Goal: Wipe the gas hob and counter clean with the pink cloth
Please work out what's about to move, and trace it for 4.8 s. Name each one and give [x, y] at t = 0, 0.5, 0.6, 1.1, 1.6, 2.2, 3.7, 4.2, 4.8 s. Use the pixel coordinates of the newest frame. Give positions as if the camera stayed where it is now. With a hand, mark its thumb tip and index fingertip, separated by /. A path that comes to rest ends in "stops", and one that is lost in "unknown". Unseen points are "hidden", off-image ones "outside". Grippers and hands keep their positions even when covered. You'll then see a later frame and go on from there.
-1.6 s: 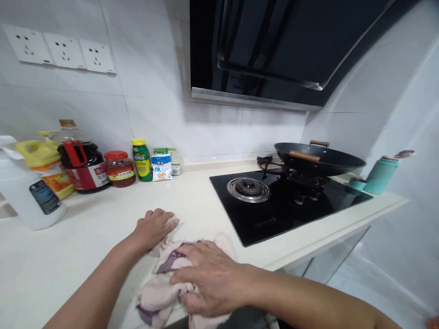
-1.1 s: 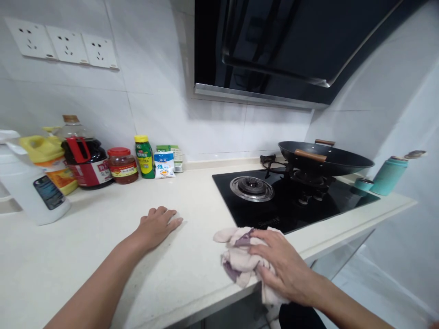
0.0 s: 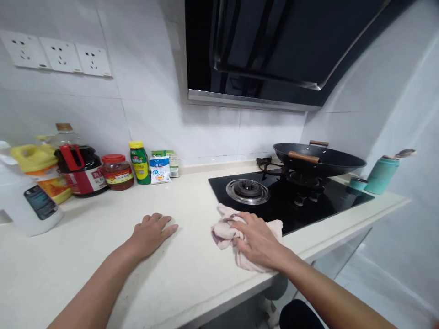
pink cloth with purple patch: [244, 236] [261, 240] [275, 231] [293, 219] [238, 246] [235, 229] [214, 202] [201, 227] [204, 230]
left hand: [175, 225]/[171, 221] [174, 223]/[172, 220] [174, 224]/[171, 220] [178, 228]/[173, 223] [176, 226]/[172, 221] [175, 225]/[171, 220] [180, 229]/[173, 223] [193, 225]/[193, 210] [209, 244]/[205, 228]
right hand: [239, 239]/[230, 227] [262, 239]/[253, 231] [274, 228]/[267, 220] [290, 215]/[288, 210] [238, 252]/[228, 240] [230, 224]/[228, 219] [207, 203]/[207, 197] [188, 223]/[186, 214] [215, 195]/[214, 199]

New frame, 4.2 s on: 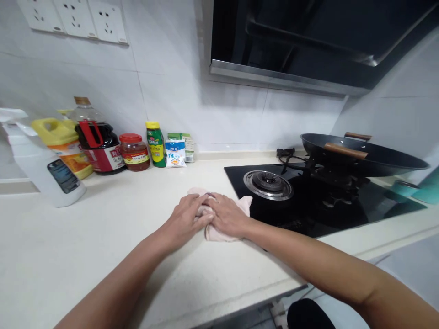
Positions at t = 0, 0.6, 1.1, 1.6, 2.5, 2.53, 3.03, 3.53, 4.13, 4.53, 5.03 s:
pink cloth with purple patch: [218, 218] [222, 221] [187, 201] [182, 204] [173, 209] [172, 209] [217, 233] [187, 215] [203, 219] [209, 225] [188, 211]
left hand: [210, 215]/[210, 198] [228, 237]/[222, 218] [184, 200]/[184, 196] unknown
right hand: [205, 212]/[202, 201] [234, 185]/[232, 189] [232, 192]/[231, 196] [231, 192]/[231, 192] [230, 191]/[230, 192] stops

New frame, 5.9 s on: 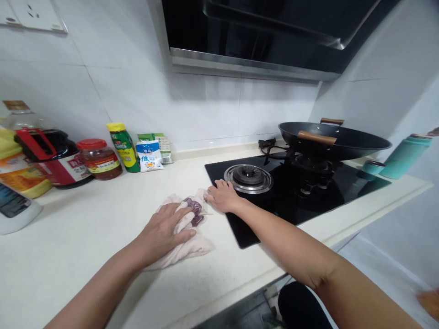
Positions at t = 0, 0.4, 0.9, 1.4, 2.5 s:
pink cloth with purple patch: [181, 229] [170, 224] [161, 220] [176, 226] [191, 175]
left hand: [193, 230]/[193, 210] [179, 219]/[178, 205] [170, 213]/[164, 202] [193, 234]/[188, 207] [203, 173]/[195, 166]
right hand: [205, 195]/[210, 191] [204, 196]/[210, 191] [203, 196]/[209, 190] [203, 194]/[209, 191] [196, 189]/[200, 186]

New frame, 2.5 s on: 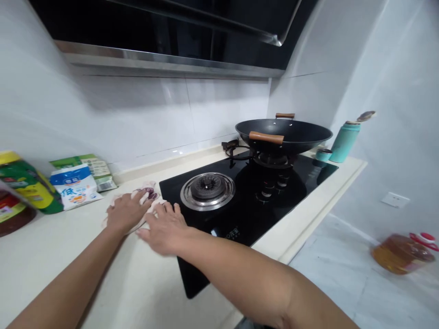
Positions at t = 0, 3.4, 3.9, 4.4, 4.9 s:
pink cloth with purple patch: [137, 204] [90, 325] [129, 253] [129, 270] [129, 280]
left hand: [152, 198]/[143, 190] [103, 316]/[102, 287] [147, 247]/[139, 232] [136, 264]/[143, 239] [94, 265]/[103, 247]
right hand: [134, 229]/[146, 219] [115, 261]/[124, 262] [124, 245]/[131, 242] [109, 267]/[117, 246] [111, 292]/[121, 252]

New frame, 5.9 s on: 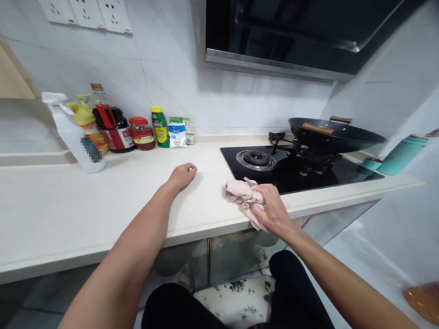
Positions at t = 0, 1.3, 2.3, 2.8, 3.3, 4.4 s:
pink cloth with purple patch: [248, 199] [244, 180] [245, 190] [244, 193] stops
left hand: [194, 171]/[196, 172] [216, 203]/[215, 195] [217, 207]/[212, 199] [214, 206]/[211, 200] stops
right hand: [254, 205]/[251, 195] [234, 182]/[230, 175] [234, 193]/[233, 188] [232, 198]/[231, 192] [235, 201]/[232, 195] [236, 200]/[234, 195]

